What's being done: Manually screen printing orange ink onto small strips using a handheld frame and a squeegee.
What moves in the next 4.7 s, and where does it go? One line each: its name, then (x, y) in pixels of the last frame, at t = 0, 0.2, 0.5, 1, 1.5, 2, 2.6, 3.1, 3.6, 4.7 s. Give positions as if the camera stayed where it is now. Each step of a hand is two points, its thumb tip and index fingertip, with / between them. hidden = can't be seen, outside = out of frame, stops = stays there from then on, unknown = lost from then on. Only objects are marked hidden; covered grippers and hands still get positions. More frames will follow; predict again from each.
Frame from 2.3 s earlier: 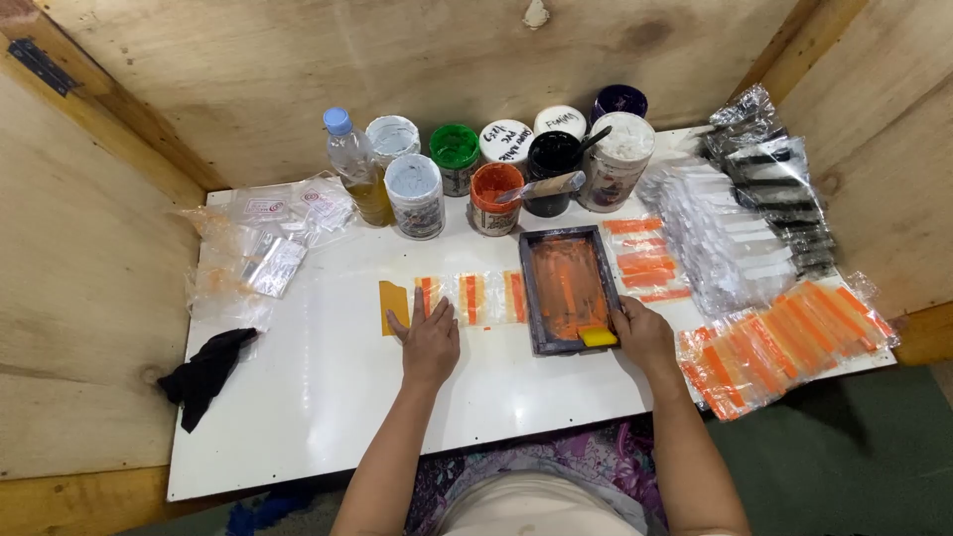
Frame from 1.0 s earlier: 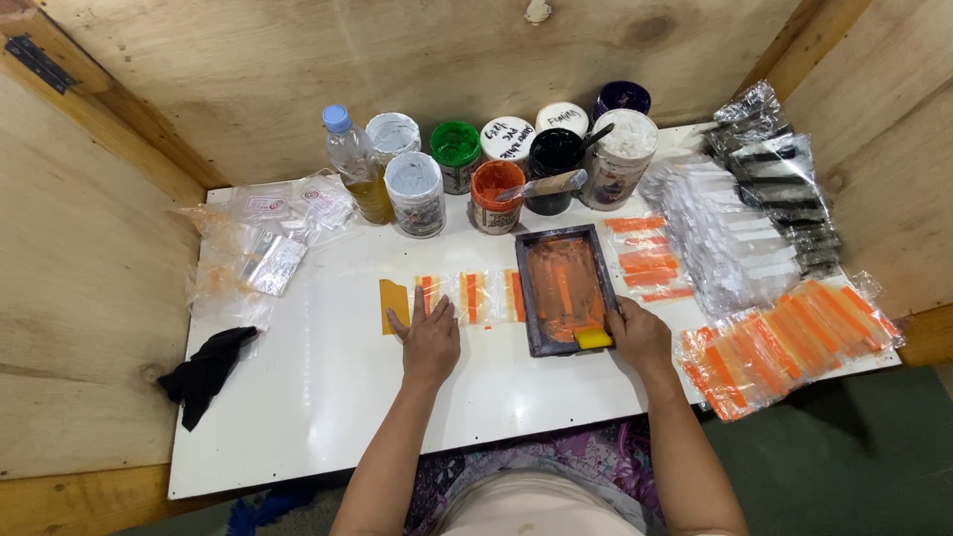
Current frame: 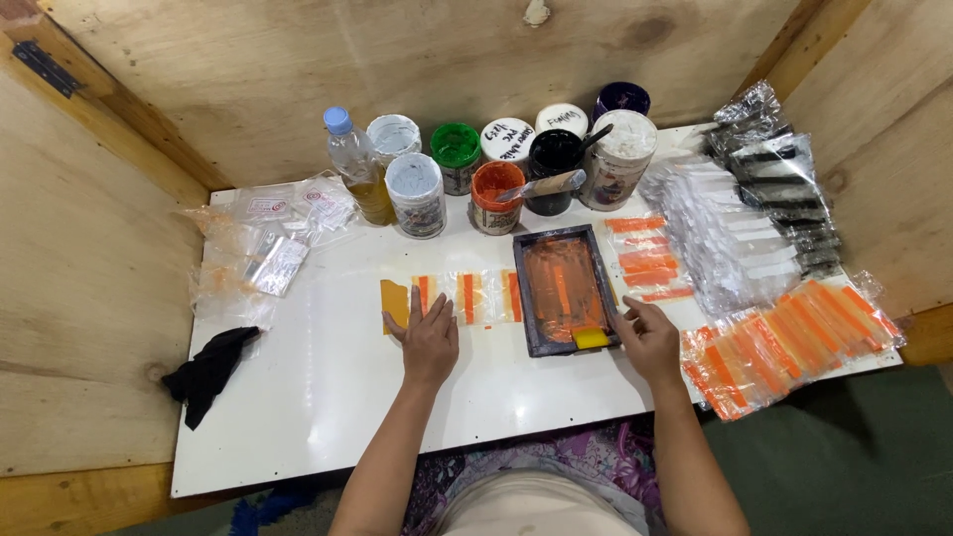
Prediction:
yellow squeegee: (591, 338) (591, 338) (583, 335) (585, 337) (586, 339) (588, 340) (585, 308) (568, 329) (572, 275) (559, 324)
left hand: (452, 317)/(451, 306) (477, 324)/(479, 312) (497, 331)/(498, 319) (496, 334)/(499, 324) (496, 332)/(496, 317) (540, 332)/(527, 278) stops
right hand: (618, 319)/(624, 301) (589, 352)/(591, 325) (564, 359)/(564, 340) (553, 346)/(554, 338) (555, 357)/(555, 336) (593, 359)/(589, 340) (592, 308)/(586, 305) (576, 338)/(578, 349) (575, 279)/(574, 273) (572, 332)/(563, 324)

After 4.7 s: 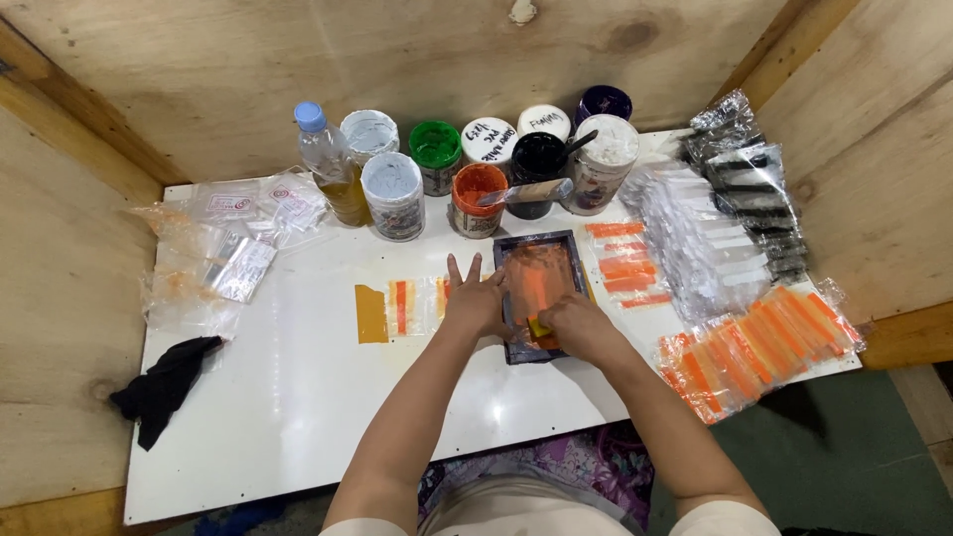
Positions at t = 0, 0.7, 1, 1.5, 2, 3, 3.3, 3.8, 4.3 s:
yellow squeegee: (539, 326) (535, 270) (537, 295) (537, 304) (539, 318) (532, 250) (531, 256) (529, 272) (531, 287)
left hand: (520, 340)/(511, 281) (516, 339)/(506, 283) (518, 341)/(509, 282) (522, 365)/(509, 314) (517, 362)/(505, 314) (511, 299)/(499, 250) (505, 299)/(498, 251) (504, 297)/(496, 250) (507, 315)/(499, 270)
right hand: (552, 334)/(543, 326) (542, 268)/(539, 268) (550, 304)/(546, 296) (547, 313)/(544, 302) (555, 319)/(545, 313) (545, 254)/(540, 253) (539, 257)/(537, 260) (545, 273)/(537, 277) (552, 295)/(534, 292)

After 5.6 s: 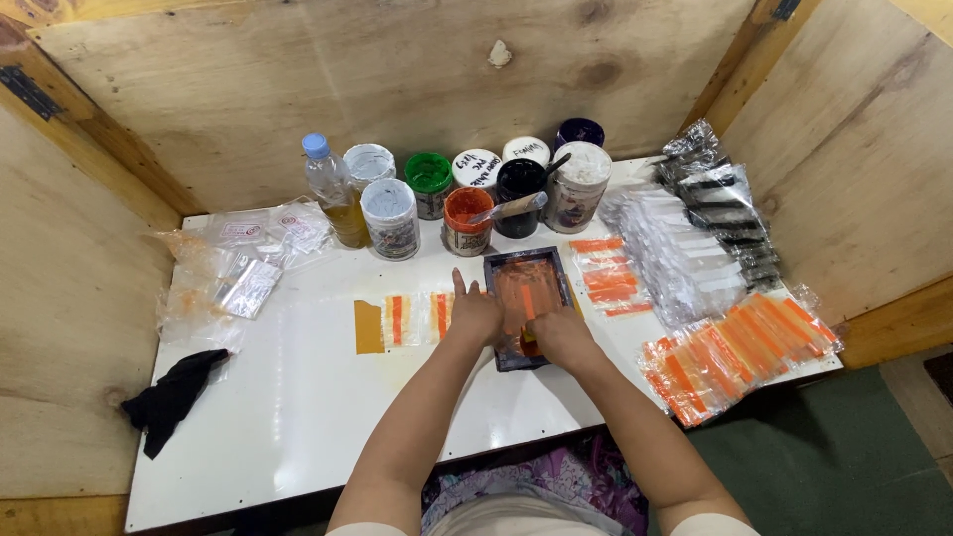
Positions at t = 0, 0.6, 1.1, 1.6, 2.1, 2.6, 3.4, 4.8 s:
yellow squeegee: (530, 337) (529, 285) (525, 268) (522, 285) (521, 289) (527, 316) (535, 338) (516, 285)
left hand: (497, 339)/(492, 302) (506, 316)/(493, 289) (491, 322)/(492, 272) (491, 321)/(491, 274) (489, 319)/(490, 274) (493, 324)/(492, 276) (509, 351)/(500, 306) (486, 312)/(486, 269)
right hand: (545, 331)/(538, 337) (531, 295)/(526, 288) (528, 276)/(522, 272) (534, 285)/(534, 287) (535, 287)/(533, 293) (545, 323)/(535, 319) (556, 343)/(542, 342) (530, 281)/(524, 283)

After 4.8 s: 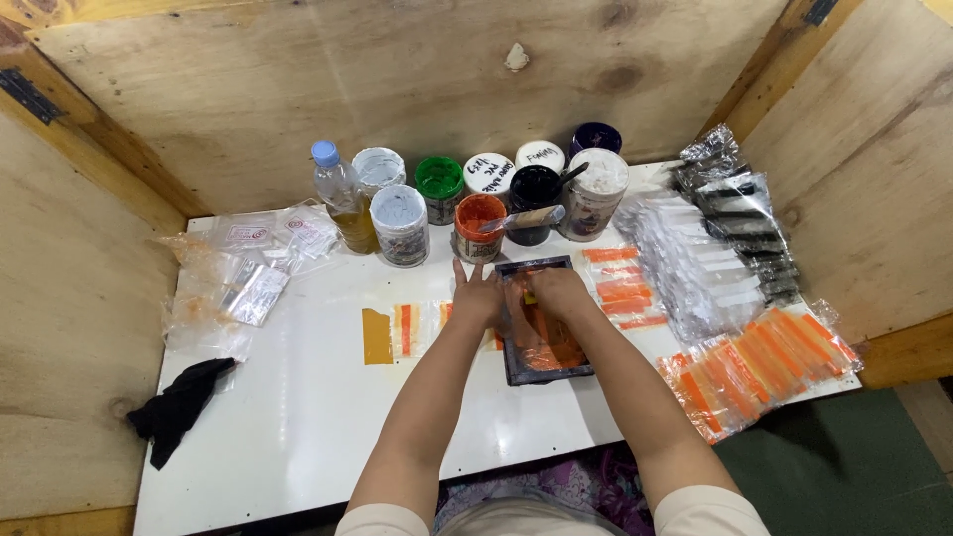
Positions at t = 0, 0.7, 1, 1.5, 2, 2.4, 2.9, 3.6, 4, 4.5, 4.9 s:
yellow squeegee: (530, 296) (531, 315) (537, 334) (538, 335) (541, 348) (544, 300) (532, 298) (535, 305) (543, 333) (549, 354) (541, 292)
left hand: (501, 326)/(501, 281) (495, 314)/(504, 282) (493, 317)/(501, 284) (507, 355)/(503, 300) (512, 359)/(505, 318) (509, 358)/(504, 322) (510, 354)/(506, 322) (512, 333)/(514, 291) (508, 337)/(511, 293) (506, 346)/(510, 292) (521, 353)/(509, 311)
right hand: (545, 293)/(539, 294) (548, 314)/(545, 321) (552, 335)/(546, 334) (549, 347)/(549, 340) (557, 350)/(554, 353) (549, 311)/(545, 308) (547, 294)/(539, 297) (545, 296)/(543, 303) (561, 339)/(554, 335) (569, 359)/(557, 357) (545, 300)/(535, 294)

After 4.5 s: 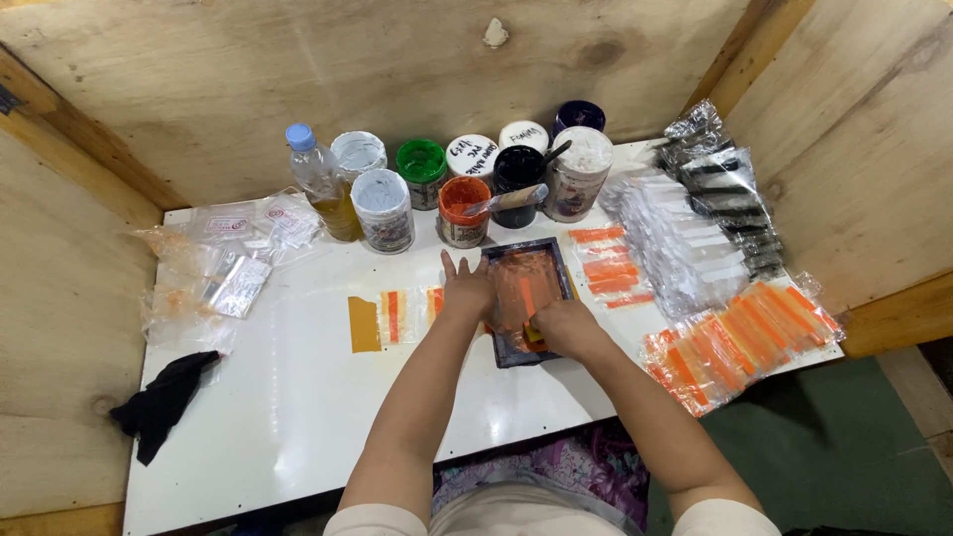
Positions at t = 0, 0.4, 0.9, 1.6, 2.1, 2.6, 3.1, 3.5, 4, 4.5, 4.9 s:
yellow squeegee: (533, 331) (524, 268) (517, 274) (527, 306) (532, 322) (532, 326) (520, 264) (517, 279) (523, 303) (531, 327) (532, 333)
left hand: (490, 323)/(493, 270) (504, 329)/(492, 288) (499, 328)/(495, 300) (511, 343)/(497, 302) (512, 351)/(501, 322) (512, 353)/(500, 322) (499, 298)/(490, 268) (505, 313)/(492, 271) stops
right hand: (553, 334)/(542, 333) (527, 275)/(518, 271) (529, 275)/(524, 274) (534, 322)/(530, 311) (546, 326)/(536, 323) (541, 331)/(540, 329) (526, 268)/(521, 266) (526, 275)/(527, 278) (538, 313)/(534, 305) (549, 332)/(536, 328) (551, 335)/(537, 334)

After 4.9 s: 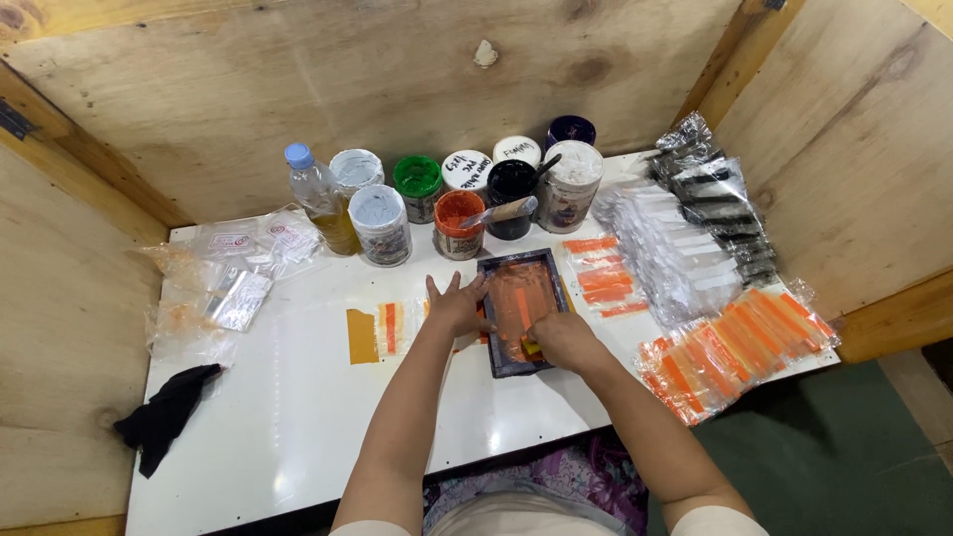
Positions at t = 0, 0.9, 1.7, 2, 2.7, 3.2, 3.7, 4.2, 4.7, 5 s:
yellow squeegee: (532, 344) (525, 295) (518, 291) (519, 296) (535, 306) (535, 294) (534, 298) (516, 287) (514, 291) (517, 307)
left hand: (500, 329)/(487, 286) (509, 363)/(495, 317) (509, 364)/(496, 318) (508, 362)/(495, 316) (508, 363)/(496, 316) (507, 362)/(495, 316) (507, 362)/(494, 316) (510, 359)/(496, 317) (495, 337)/(487, 286) (496, 337)/(485, 289)
right hand: (550, 345)/(536, 344) (529, 300)/(525, 296) (525, 290)/(521, 288) (533, 303)/(528, 301) (538, 317)/(539, 314) (550, 299)/(549, 299) (543, 304)/(543, 305) (525, 285)/(525, 286) (524, 283)/(520, 285) (530, 309)/(526, 311)

